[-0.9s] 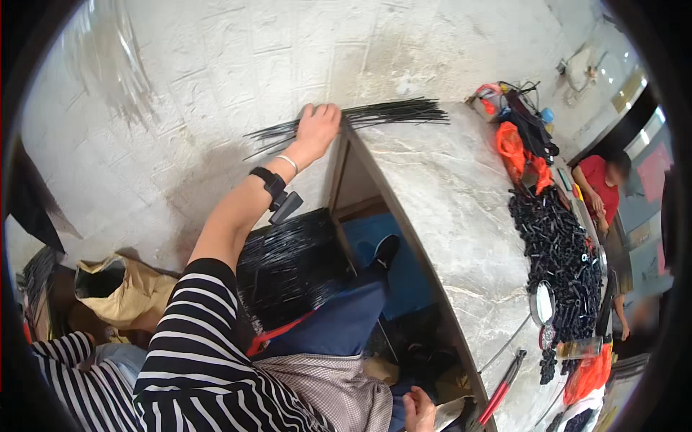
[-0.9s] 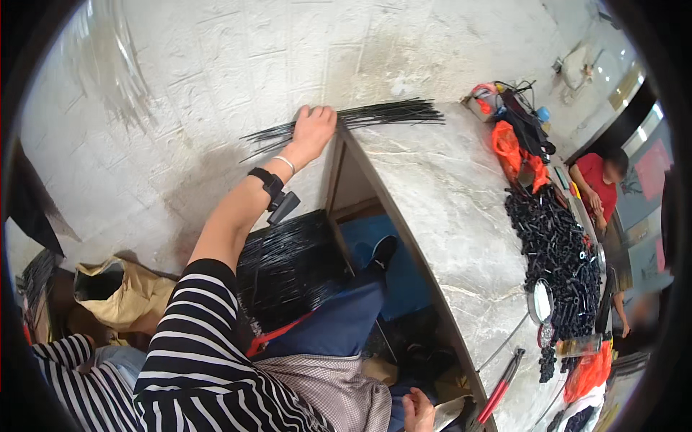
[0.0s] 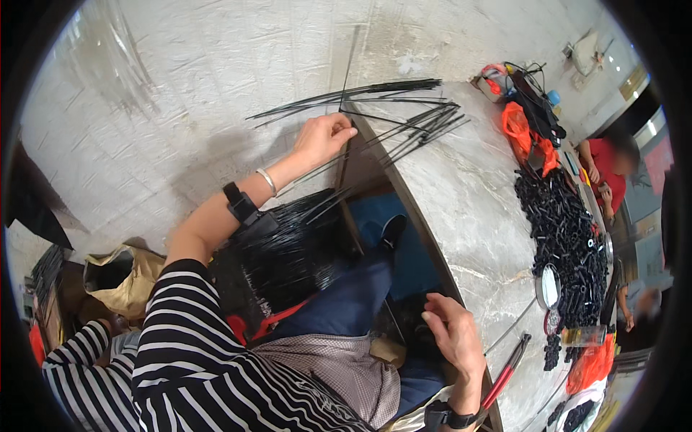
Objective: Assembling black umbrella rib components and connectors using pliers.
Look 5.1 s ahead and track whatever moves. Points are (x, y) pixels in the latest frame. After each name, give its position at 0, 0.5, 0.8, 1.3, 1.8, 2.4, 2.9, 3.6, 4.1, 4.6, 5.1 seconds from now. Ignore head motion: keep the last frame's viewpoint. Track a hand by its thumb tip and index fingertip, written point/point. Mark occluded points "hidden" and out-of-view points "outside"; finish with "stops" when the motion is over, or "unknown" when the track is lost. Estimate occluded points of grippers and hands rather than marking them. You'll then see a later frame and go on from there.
small bunch of black umbrella ribs: (398, 149) (398, 149) (398, 149) (398, 149) (398, 149) (398, 149) (377, 161) (402, 191) (407, 205) (411, 206) (415, 207)
black umbrella rib with hinged strut: (342, 108) (343, 101) (346, 101) (312, 108) (333, 87) (529, 301) (454, 194) (433, 200) (431, 202) (443, 213) (444, 215)
left hand: (353, 137)/(343, 121) (351, 105)/(337, 101) (353, 98)/(348, 93) (329, 89)/(325, 83) (365, 1)/(356, 20) (428, 108)/(407, 106) (370, 163)/(365, 176) (399, 207)/(391, 211) (400, 217)/(392, 222) (395, 216)/(392, 223) (397, 207)/(394, 220)
right hand: (428, 315)/(434, 298) (413, 324)/(416, 310) (407, 329)/(410, 315) (411, 332)/(415, 318) (369, 316)/(378, 280) (499, 319)/(483, 303) (436, 226)/(421, 227) (411, 228)/(397, 228) (395, 230)/(390, 237) (411, 239)/(405, 246) (414, 243)/(407, 247)

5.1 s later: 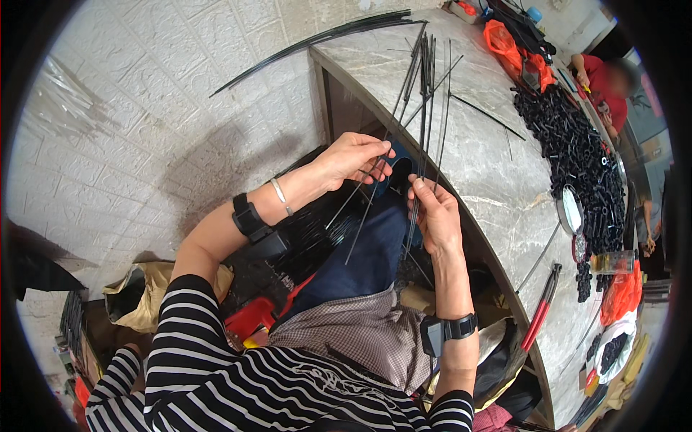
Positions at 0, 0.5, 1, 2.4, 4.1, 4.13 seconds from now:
small bunch of black umbrella ribs: (410, 140) (432, 147) (444, 145) (446, 155) stops
left hand: (390, 144)/(391, 159) (407, 140)/(395, 146) (285, 61)/(286, 51) (351, 98)/(348, 94) (250, 97)/(227, 87) (251, 97)/(229, 86)
right hand: (417, 179)/(411, 185) (423, 169)/(411, 172) (443, 177)/(431, 180) (443, 178)/(432, 180) (449, 177)/(438, 172) (448, 177)/(438, 172)

